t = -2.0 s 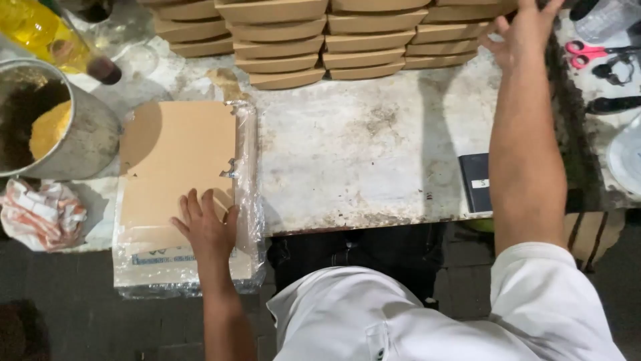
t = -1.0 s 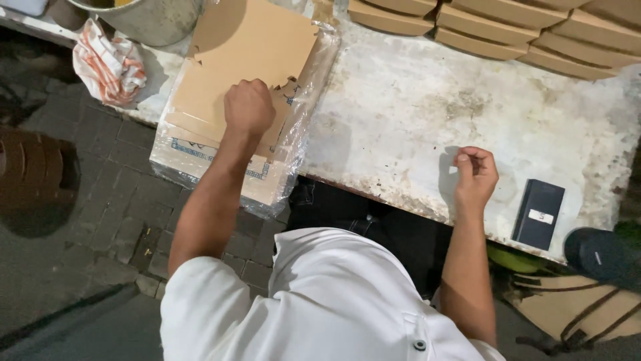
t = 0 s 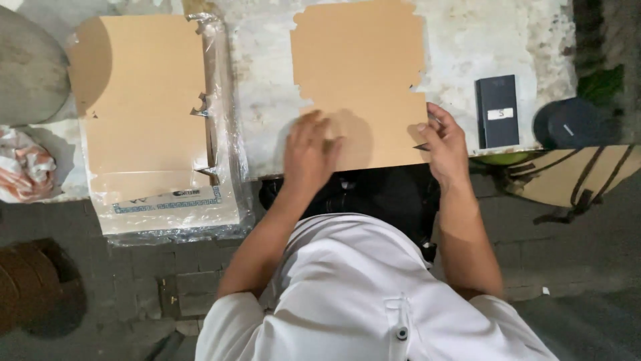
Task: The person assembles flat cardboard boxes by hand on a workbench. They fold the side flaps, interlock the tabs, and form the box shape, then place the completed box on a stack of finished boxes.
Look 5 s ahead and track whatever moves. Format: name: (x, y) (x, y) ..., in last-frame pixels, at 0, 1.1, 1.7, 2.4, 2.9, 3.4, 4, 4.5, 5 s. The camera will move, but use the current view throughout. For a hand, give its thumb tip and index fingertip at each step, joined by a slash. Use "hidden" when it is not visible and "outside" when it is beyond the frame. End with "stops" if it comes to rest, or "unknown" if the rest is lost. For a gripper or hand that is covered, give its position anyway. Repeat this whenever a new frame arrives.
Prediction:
brown cardboard box blank: (361, 85) (371, 80) (370, 73) (368, 103) (365, 83) (366, 73) (367, 79) (369, 82) (364, 94)
left hand: (341, 139)/(329, 121) (341, 156)/(344, 141) (338, 149)/(337, 115) (314, 184)/(308, 177) (339, 164)/(342, 154) (339, 157)/(345, 149) (341, 151)/(344, 138) (337, 166)/(334, 146) (338, 178)/(337, 168)
right hand: (420, 127)/(428, 106) (409, 150)/(400, 132) (390, 153)/(396, 104) (425, 182)/(431, 177) (397, 159)/(398, 146) (395, 158)/(396, 141) (386, 164)/(388, 142) (396, 161)/(396, 144) (399, 166)/(395, 159)

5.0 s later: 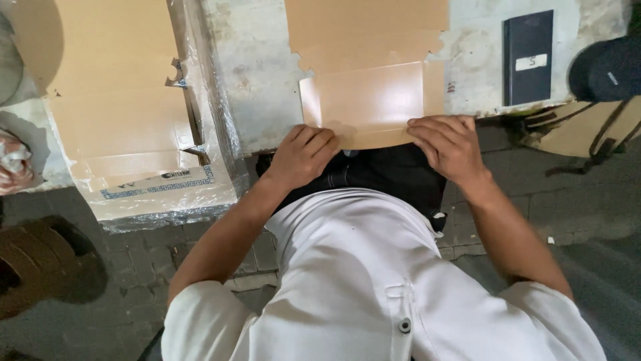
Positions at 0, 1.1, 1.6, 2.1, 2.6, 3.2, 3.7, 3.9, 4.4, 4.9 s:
brown cardboard box blank: (369, 50) (374, 46) (368, 48) (361, 55) (358, 57) (363, 83) stops
left hand: (340, 151)/(338, 139) (364, 123)/(344, 86) (325, 140)/(300, 102) (377, 154)/(369, 138) (387, 149)/(383, 139) (383, 158)/(376, 147) (382, 159)/(379, 145) (376, 160)/(382, 148) (375, 160)/(379, 148) (378, 159)/(380, 143)
right hand: (410, 135)/(406, 126) (386, 113)/(421, 82) (444, 113)/(454, 100) (422, 119)/(434, 101) (404, 133)/(413, 120) (387, 159)/(393, 151) (377, 158)/(389, 153) (382, 158)/(390, 154) stops

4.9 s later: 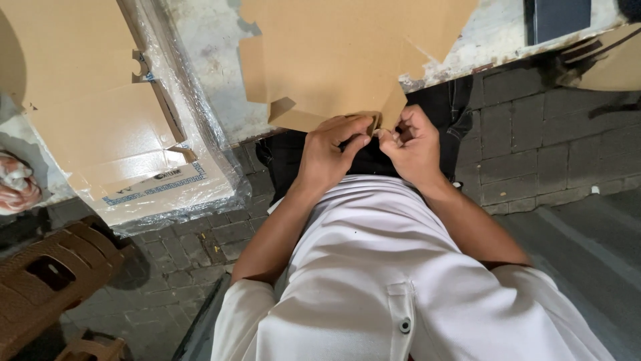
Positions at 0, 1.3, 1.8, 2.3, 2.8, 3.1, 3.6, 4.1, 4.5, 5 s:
brown cardboard box blank: (340, 48) (342, 35) (352, 8) (395, 17) (378, 27) (405, 23) (446, 19) (443, 18) (451, 27) (475, 27)
left hand: (371, 134)/(370, 116) (381, 118)/(398, 89) (282, 73)/(275, 67) (349, 101)/(349, 92) (361, 110)/(365, 110) (368, 112)/(372, 107) (381, 117)/(374, 111) (373, 112)/(367, 108) (371, 114)/(368, 108) (370, 117)/(367, 108)
right hand: (384, 131)/(391, 122) (390, 109)/(406, 109) (362, 114)/(368, 103) (369, 109)/(375, 107) (380, 108)/(380, 106) (392, 108)/(393, 99) (390, 113)/(398, 108) (384, 112)/(386, 106) (379, 110)/(379, 110) (380, 121)/(383, 115)

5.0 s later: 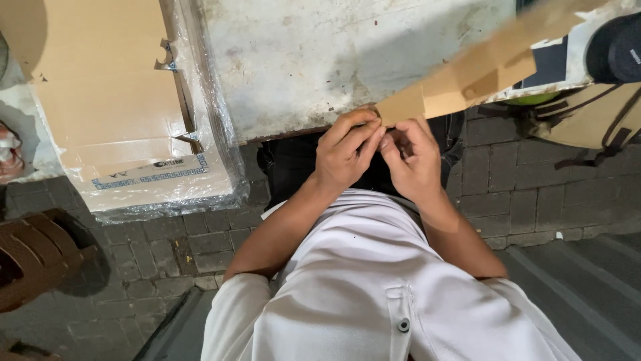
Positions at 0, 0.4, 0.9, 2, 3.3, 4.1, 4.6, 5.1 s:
brown cardboard box blank: (481, 65) (473, 56) (368, 54) (339, 60) (343, 36) (393, 56) (401, 58) (406, 62)
left hand: (384, 129)/(383, 121) (374, 122)/(369, 125) (316, 134)/(308, 138) (379, 59)/(387, 59) (325, 126)/(318, 141) (363, 105)/(357, 95) (344, 92)/(323, 67) (342, 79)/(339, 67)
right hand: (389, 136)/(392, 131) (376, 146)/(376, 126) (429, 98)/(434, 70) (395, 104)/(397, 103) (385, 100)/(383, 107) (376, 93)/(375, 94) (365, 106)/(368, 104) (374, 106)/(373, 104)

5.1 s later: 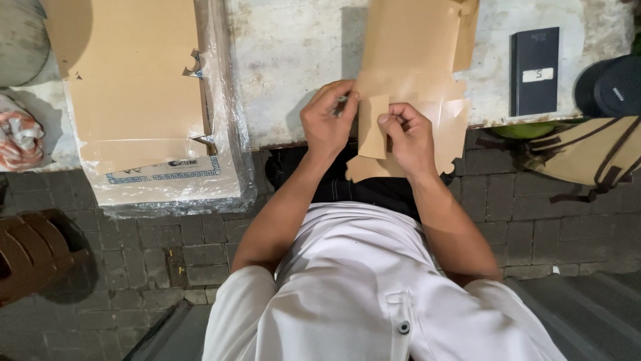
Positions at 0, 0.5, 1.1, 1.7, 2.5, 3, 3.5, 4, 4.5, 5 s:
brown cardboard box blank: (415, 80) (435, 98) (433, 99) (441, 107) (431, 117) (406, 120) (374, 96) (374, 133) (402, 54) (398, 43)
left hand: (355, 91)/(353, 80) (376, 125)/(384, 116) (379, 126)/(379, 125) (378, 143)/(383, 138) (394, 136)/(391, 106) (356, 126)/(348, 98) (336, 112)/(329, 78) (346, 106)/(338, 102) (310, 38)/(287, 1) (377, 118)/(384, 111)
right hand: (382, 119)/(381, 117) (396, 120)/(392, 126) (394, 126)/(393, 130) (394, 132)/(396, 129) (398, 144)/(393, 134) (391, 159)/(392, 129) (405, 115)/(412, 94) (441, 99)/(426, 105) (460, 89)/(455, 90) (414, 113)/(429, 100)

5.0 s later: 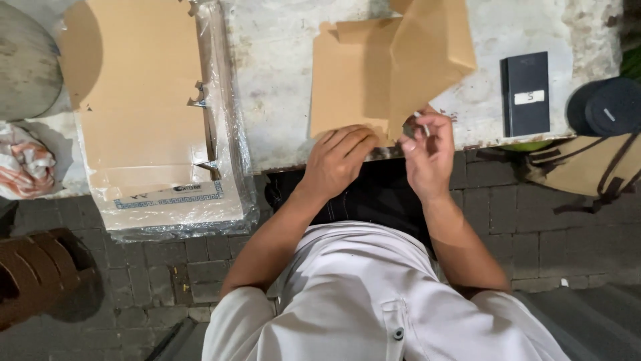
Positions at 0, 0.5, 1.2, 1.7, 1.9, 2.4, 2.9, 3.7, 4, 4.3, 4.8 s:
brown cardboard box blank: (391, 75) (373, 81) (340, 109) (329, 113) (328, 110) (322, 113) (320, 111) (310, 108) (314, 108) (321, 106) (329, 121)
left hand: (373, 146)/(379, 139) (370, 150)/(379, 147) (365, 143)/(364, 139) (365, 137)/(370, 138) (368, 141)/(374, 146) (369, 139)/(369, 146) (368, 138)/(367, 146) (364, 138)/(357, 154) (362, 139)/(356, 154) (364, 143)/(348, 168) (365, 150)/(352, 147)
right hand: (409, 140)/(423, 126) (405, 133)/(416, 126) (398, 147)/(395, 135) (385, 144)/(383, 134) (382, 137)/(387, 135) (379, 137)/(395, 131) (377, 140)/(389, 138) (372, 137)/(376, 133) (366, 143)/(373, 139) (368, 144)/(381, 117) (383, 136)/(382, 140)

